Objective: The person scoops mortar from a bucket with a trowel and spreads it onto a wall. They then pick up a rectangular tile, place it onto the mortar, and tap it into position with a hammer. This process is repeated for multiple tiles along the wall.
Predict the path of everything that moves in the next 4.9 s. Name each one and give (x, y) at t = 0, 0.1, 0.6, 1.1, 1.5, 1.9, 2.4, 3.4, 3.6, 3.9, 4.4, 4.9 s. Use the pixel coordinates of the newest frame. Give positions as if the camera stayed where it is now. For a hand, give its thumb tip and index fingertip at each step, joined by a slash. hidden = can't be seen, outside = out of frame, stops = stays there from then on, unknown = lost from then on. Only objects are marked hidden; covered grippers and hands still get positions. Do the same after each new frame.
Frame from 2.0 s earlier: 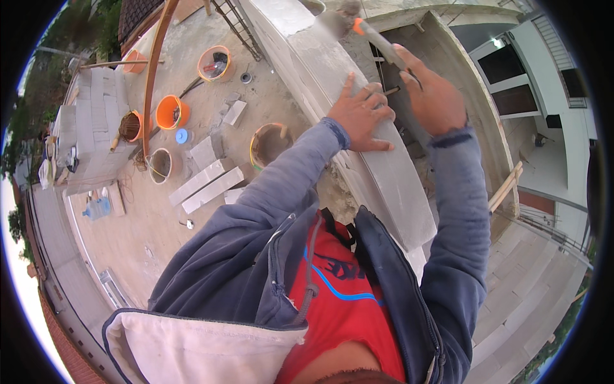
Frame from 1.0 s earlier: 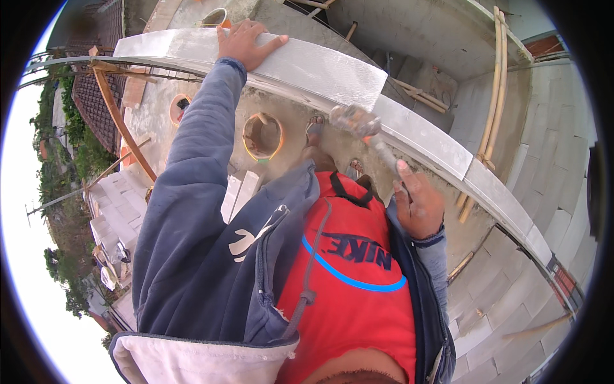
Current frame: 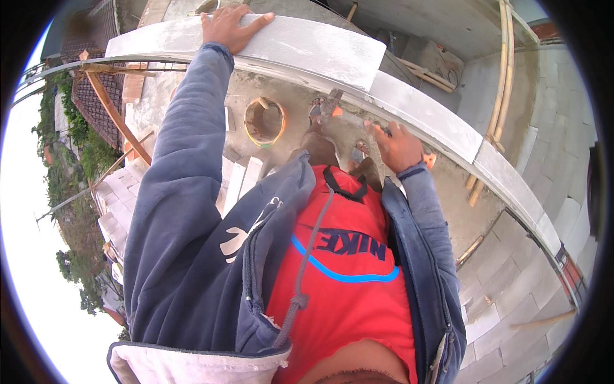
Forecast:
hammer with orange and black handle: (365, 125) (361, 127) (369, 138) (380, 163) (171, 6) (168, 27) (173, 29) (276, 48) (351, 82) (443, 228) (377, 136) (380, 139)
left hand: (267, 22)/(247, 12) (268, 21)/(248, 12) (270, 23)/(246, 12) (195, 34)/(169, 38) (199, 36)/(196, 51) (215, 35)/(206, 52) (214, 38)/(202, 49) (201, 54)/(195, 35) (204, 51)/(196, 31) (271, 64)/(285, 26) (304, 72)/(333, 42) (290, 69)/(333, 42)
right hand: (380, 143)/(367, 126) (379, 147)/(366, 130) (386, 159)/(381, 141) (386, 187)/(395, 166) (190, 30)/(167, 7) (190, 30)/(167, 23) (193, 32)/(177, 24) (284, 81)/(286, 51) (332, 112)/(357, 94) (439, 218)/(443, 220) (365, 149)/(381, 144) (365, 152)/(385, 143)

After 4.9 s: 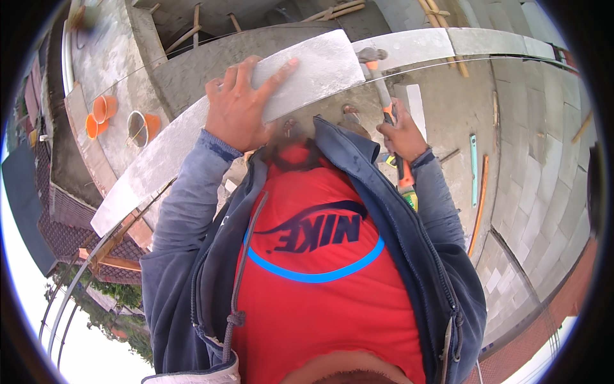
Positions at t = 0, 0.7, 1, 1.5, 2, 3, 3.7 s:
hammer with orange and black handle: (386, 102) (399, 95) (384, 97) (389, 93) (448, 112) (456, 135) (120, 210)
left hand: (278, 115)/(296, 63) (291, 136)/(291, 64) (290, 135)/(290, 64) (292, 135)/(292, 64) (201, 160)/(166, 141) (143, 221)/(146, 227) (184, 150)/(183, 163)
right hand: (386, 122)/(390, 101) (392, 117)/(395, 98) (386, 124)/(386, 100) (392, 125)/(391, 101) (444, 123)/(444, 117) (389, 91)/(397, 90) (172, 145)/(141, 151)

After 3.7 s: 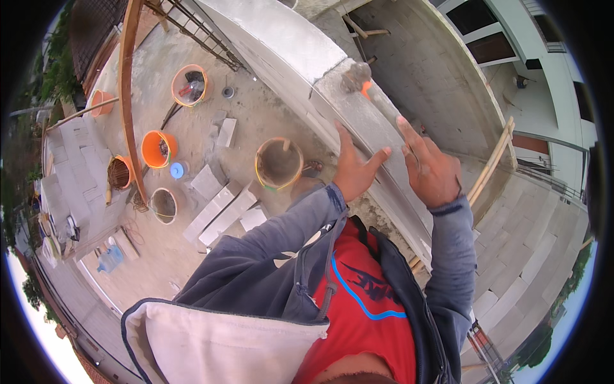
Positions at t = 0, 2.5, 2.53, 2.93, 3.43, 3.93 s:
hammer with orange and black handle: (384, 106) (463, 304) stops
orange mortar bucket with yellow handle: (279, 162) (279, 162) (279, 162) (279, 162) (282, 169) (295, 218)
trowel with wooden handle: (285, 149) (285, 149) (285, 149) (285, 149) (285, 149) (305, 200)
left hand: (386, 151)/(339, 123) (292, 291)/(286, 287) (294, 290)/(287, 285) (293, 257)/(290, 254) (266, 172)/(268, 174) (276, 206)/(281, 215)
right hand: (415, 159)/(415, 124) (433, 244)/(448, 235) (437, 236)/(453, 229) (362, 277)/(366, 269) (361, 280)/(363, 276) (349, 242)/(350, 233)

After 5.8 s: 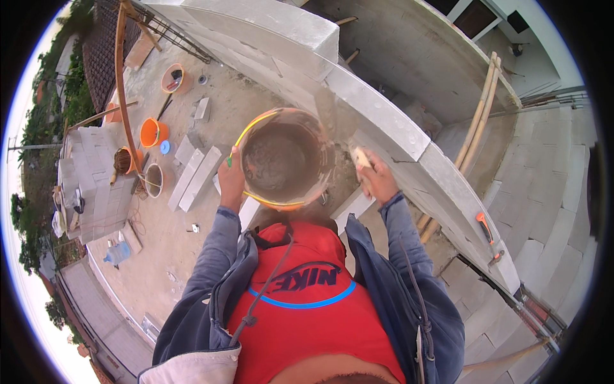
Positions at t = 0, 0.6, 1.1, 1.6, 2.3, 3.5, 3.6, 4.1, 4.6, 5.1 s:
orange mortar bucket with yellow handle: (284, 159) (256, 182) (275, 163) (300, 159) (288, 152) (287, 148) (279, 158) (254, 171) (289, 150) (365, 178)
trowel with wooden handle: (341, 132) (358, 110) (377, 134) (381, 160) (320, 158) (382, 153) (403, 142) (411, 157) (413, 173) (359, 172)
left hand: (234, 146)/(246, 160) (209, 182)/(223, 187) (226, 154)/(237, 159) (251, 139)/(260, 151) (258, 127)/(258, 143) (229, 138)/(247, 141) (225, 151)/(241, 154) (200, 176)/(212, 175) (234, 144)/(245, 146) (337, 154)/(324, 165)
right hand: (359, 168)/(356, 153) (372, 148)/(367, 126) (394, 173)/(386, 149) (387, 198)/(389, 179) (331, 194)/(331, 169) (382, 191)/(380, 177) (403, 182)/(410, 166) (425, 198)/(424, 179) (414, 210)/(420, 194) (368, 215)/(370, 197)

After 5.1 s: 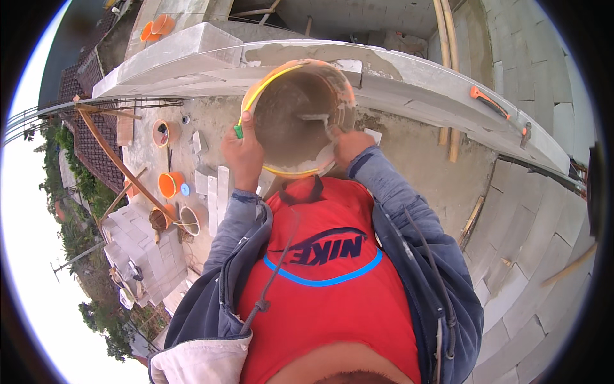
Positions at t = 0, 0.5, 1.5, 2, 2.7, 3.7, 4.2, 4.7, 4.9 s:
orange mortar bucket with yellow handle: (297, 117) (299, 122) (267, 137) (274, 130) (219, 127) (205, 162) (213, 154) (238, 144) (256, 136)
trowel with wooden handle: (317, 117) (300, 163) (394, 84) (376, 123) (229, 159) (242, 72) (226, 92) (244, 147) (261, 135)
left hand: (245, 114)/(253, 129) (265, 118)/(266, 140) (214, 149)/(229, 147) (222, 134)/(241, 137) (202, 127)/(204, 143) (171, 171)/(184, 174) (180, 167)/(194, 166) (207, 156)/(222, 155) (231, 148)/(243, 147)
right hand: (340, 150)/(334, 132) (320, 180)/(316, 166) (420, 113)/(407, 95) (390, 157)/(389, 138) (253, 172)/(257, 154) (234, 94)/(246, 84) (222, 117)/(236, 105) (275, 156)/(286, 148) (319, 216)/(332, 206)

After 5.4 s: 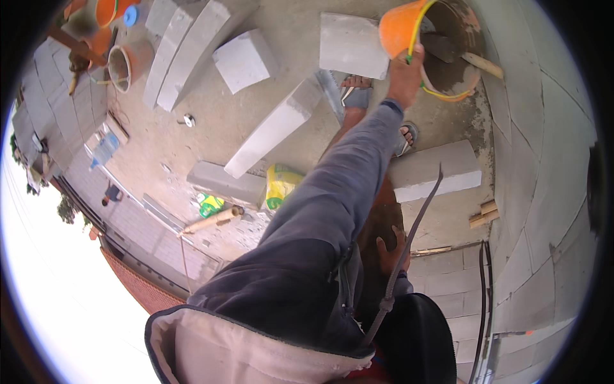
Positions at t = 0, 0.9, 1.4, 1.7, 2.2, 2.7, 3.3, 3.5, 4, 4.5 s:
orange mortar bucket with yellow handle: (435, 46) (438, 111) (447, 105) (447, 105) (447, 105) (447, 105) (447, 105) (447, 105) hidden hidden
trowel with wooden handle: (462, 56) (455, 109) (456, 122) (456, 122) (456, 122) (456, 122) (456, 122) (456, 122) hidden hidden
long white concrete block: (274, 125) (274, 125) (261, 139) (253, 143) (125, 323) outside outside outside (263, 381) (292, 297)
left hand: (418, 45)/(422, 63) (412, 110)/(410, 120) (294, 129)/(294, 103) (284, 145)/(279, 114) (195, 339)/(147, 319) unknown
right hand: (379, 241)/(395, 227) (399, 237)/(410, 221) (413, 226)/(424, 210) (422, 213)/(430, 195) outside/(75, 239) (228, 343)/(203, 269) outside outside (395, 368)/(397, 299) (364, 372)/(363, 240)

